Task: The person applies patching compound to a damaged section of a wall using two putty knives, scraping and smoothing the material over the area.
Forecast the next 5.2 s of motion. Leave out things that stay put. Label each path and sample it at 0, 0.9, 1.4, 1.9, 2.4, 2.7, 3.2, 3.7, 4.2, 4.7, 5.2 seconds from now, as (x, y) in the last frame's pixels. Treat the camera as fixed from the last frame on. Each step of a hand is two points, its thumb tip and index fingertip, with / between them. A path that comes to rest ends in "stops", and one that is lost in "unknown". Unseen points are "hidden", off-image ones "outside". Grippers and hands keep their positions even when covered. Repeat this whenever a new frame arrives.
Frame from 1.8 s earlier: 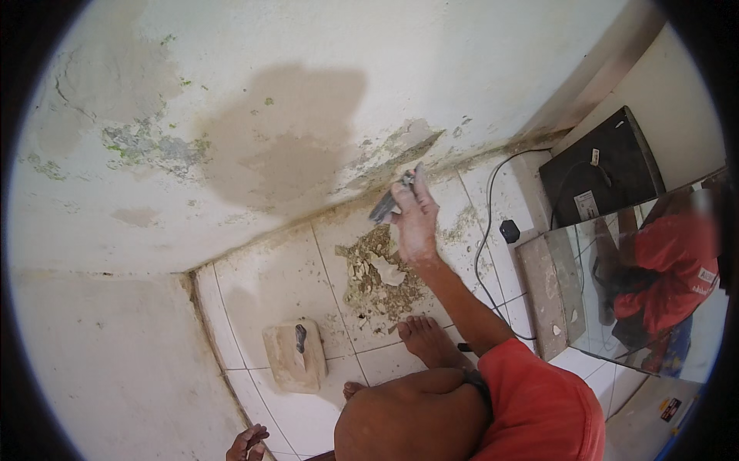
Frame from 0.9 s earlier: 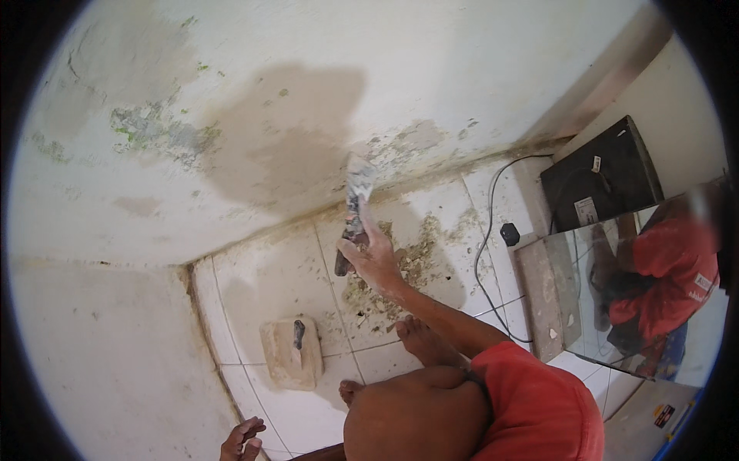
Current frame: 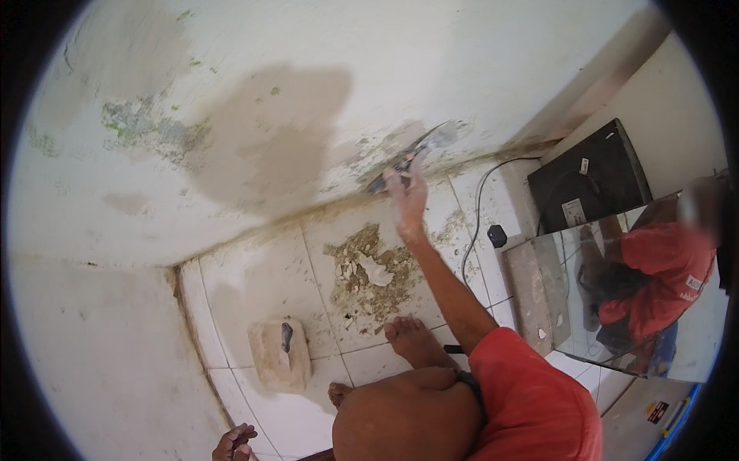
wide putty knife with gray and orange handle: (412, 156) (446, 195) (510, 133) (494, 133) (467, 161) (491, 132) (451, 187) (443, 214) (392, 248) (352, 285) (363, 288)
narrow putty knife with black handle: (288, 350) (288, 350) (288, 350) (288, 350) (288, 350) (288, 350) (288, 350) (288, 350) (288, 350) (288, 350) (250, 372)
left hand: (248, 447)/(247, 431) (242, 448)/(241, 429) (244, 449)/(242, 431) (242, 442)/(241, 425) (240, 438)/(239, 419) (241, 441)/(241, 423) (241, 441)/(237, 420) (243, 442)/(236, 420) (275, 415)/(271, 403) (291, 364)/(277, 350) (249, 370)/(235, 372)
right hand: (389, 172)/(424, 153) (441, 219)/(438, 199) (497, 160)/(509, 133) (489, 173)/(496, 146) (475, 183)/(477, 156) (487, 174)/(492, 145) (474, 196)/(475, 170) (455, 220)/(441, 211) (420, 254)/(398, 261) (371, 294)/(360, 289) (381, 293)/(371, 289)

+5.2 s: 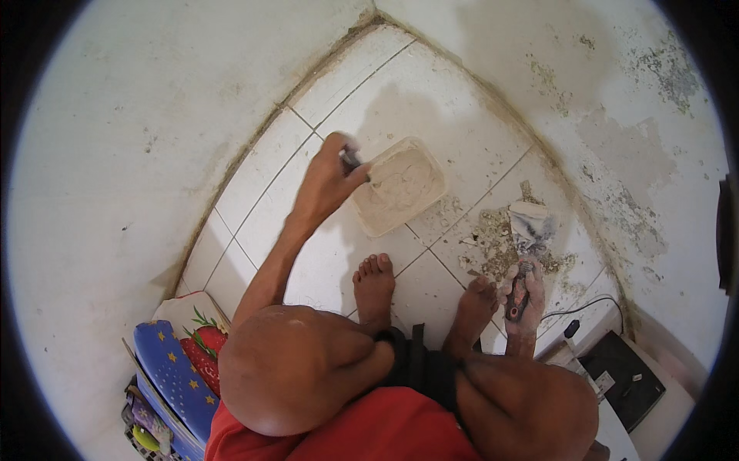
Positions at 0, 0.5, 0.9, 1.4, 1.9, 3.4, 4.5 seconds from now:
wide putty knife with gray and orange handle: (527, 251) (510, 238) (499, 236) (483, 232) (457, 236) (556, 254) (603, 191)
narrow putty knife with black handle: (359, 169) (352, 214) (377, 209) (370, 205) (383, 210) (368, 211) (373, 218)
left hand: (366, 170)/(351, 154) (337, 231)/(335, 216) (362, 222)/(360, 213) (351, 238)/(350, 216) (340, 228)/(349, 210) (337, 228)/(340, 217) (324, 274)/(326, 266)
right hand: (533, 272)/(526, 258) (514, 257)/(507, 243) (506, 257)/(498, 244) (496, 249)/(483, 247) (471, 233)/(463, 238) (560, 264)/(547, 262) (611, 195)/(606, 183)

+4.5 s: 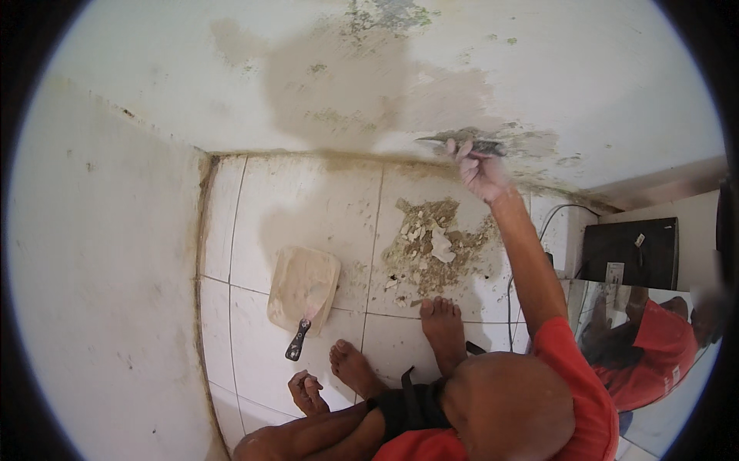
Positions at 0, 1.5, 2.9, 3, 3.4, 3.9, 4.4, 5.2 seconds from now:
wide putty knife with gray and orange handle: (464, 145) (480, 174) (527, 192) (489, 198) (498, 148) (400, 258) (389, 260) (373, 249)
narrow putty knife with black handle: (306, 322) (306, 322) (306, 322) (306, 322) (306, 322) (306, 322) (302, 326) (291, 340)
left hand: (308, 379)/(306, 372) (375, 362)/(371, 358) (372, 360)/(369, 357) (371, 360)/(369, 357) (360, 363)/(362, 362) (283, 352)/(289, 350) (304, 351)/(305, 352) (293, 381)/(284, 366)
right hand: (475, 142)/(462, 137) (496, 166)/(484, 167) (538, 177)/(529, 174) (505, 186)/(492, 186) (513, 149)/(516, 148) (417, 270)/(414, 276) (400, 282)/(397, 281) (388, 267)/(378, 257)

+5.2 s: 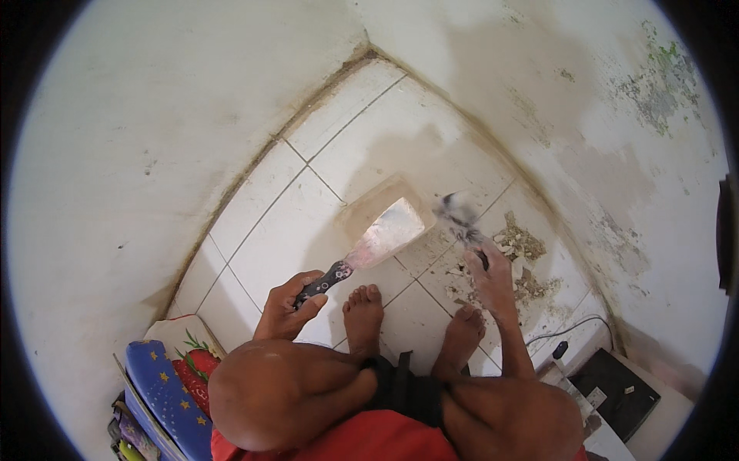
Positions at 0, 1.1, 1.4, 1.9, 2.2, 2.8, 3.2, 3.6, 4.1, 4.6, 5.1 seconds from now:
wide putty knife with gray and orange handle: (469, 234) (460, 241) (470, 245) (471, 240) (466, 235) (464, 244) (436, 249) (433, 256) (531, 279) (569, 271) (590, 272)
narrow putty knife with black handle: (356, 260) (339, 247) (343, 242) (373, 238) (379, 239) (366, 242) (360, 254) (348, 244) (359, 247) (365, 244) (365, 244)
left hand: (324, 298)/(321, 278) (321, 280)/(319, 263) (323, 264)/(324, 254) (354, 250)/(355, 252) (363, 257)/(363, 245) (348, 267)/(350, 253) (323, 273)/(330, 256) (311, 266)/(319, 252) (327, 257)/(326, 250) (277, 266)/(274, 250) (367, 326)/(368, 319)
right hand: (469, 258)/(468, 244) (464, 260)/(465, 261) (475, 263)/(474, 264) (474, 256)/(473, 259) (468, 251)/(466, 254) (470, 258)/(469, 258) (447, 250)/(435, 248) (449, 259)/(437, 252) (540, 284)/(531, 281) (576, 271)/(567, 271) (605, 269)/(595, 264)

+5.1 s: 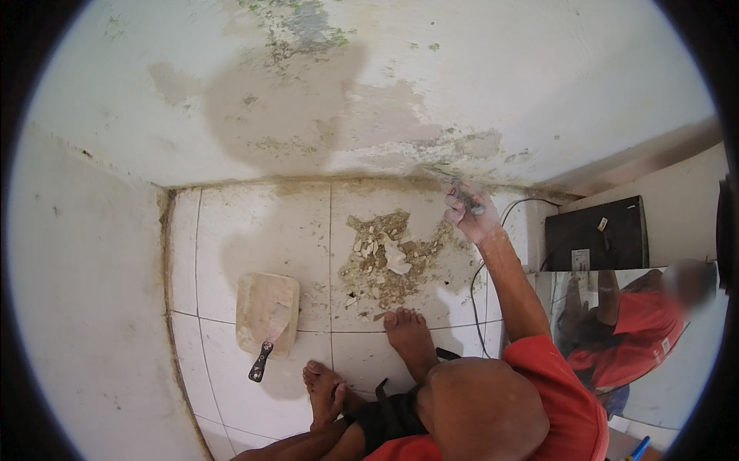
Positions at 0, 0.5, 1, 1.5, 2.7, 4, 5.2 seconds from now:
wide putty knife with gray and orange handle: (460, 192) (495, 141) (504, 190) (451, 193) (470, 217) (299, 302) (317, 325)
narrow putty knife with black handle: (269, 342) (269, 342) (269, 342) (269, 342) (269, 342) (266, 355) (259, 362)
left hand: (342, 386)/(340, 380) (348, 381)/(344, 373) (346, 380)/(342, 373) (344, 377)/(340, 373) (347, 376)/(342, 372) (261, 385)/(264, 382) (257, 390)/(242, 383)
right hand: (470, 177)/(458, 182) (513, 136)/(499, 139) (525, 197)/(505, 197) (459, 185)/(446, 188) (483, 219)/(466, 219) (319, 307)/(297, 294) (328, 322)/(336, 330)

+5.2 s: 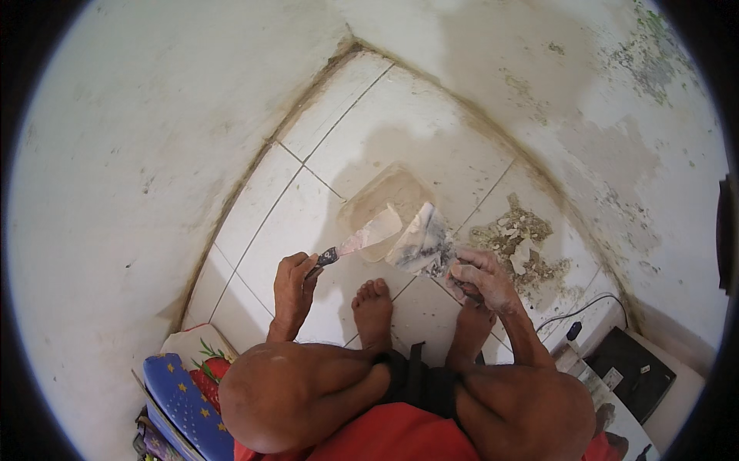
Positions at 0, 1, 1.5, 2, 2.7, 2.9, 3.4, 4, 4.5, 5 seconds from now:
wide putty knife with gray and orange handle: (440, 259) (428, 219) (439, 258) (476, 246) (631, 315) (648, 305) (639, 297) (657, 299) (621, 296) (633, 266)
narrow putty knife with black handle: (345, 248) (361, 262) (362, 251) (360, 246) (357, 238) stops
left hand: (317, 270)/(315, 256) (339, 289)/(338, 286) (331, 272)/(326, 257) (329, 270)/(328, 258) (310, 238)/(308, 228) (308, 233)/(307, 220) (313, 248)/(312, 234) (294, 244)/(297, 232) (299, 246)/(301, 232) (295, 250)/(297, 237)
right hand: (455, 266)/(451, 277) (448, 234)/(439, 211) (452, 261)/(451, 274) (492, 253)/(478, 259) (629, 325)/(625, 312) (641, 306)/(649, 299) (633, 293)/(649, 296) (637, 304)/(663, 301) (612, 298)/(623, 291) (632, 264)/(635, 259)

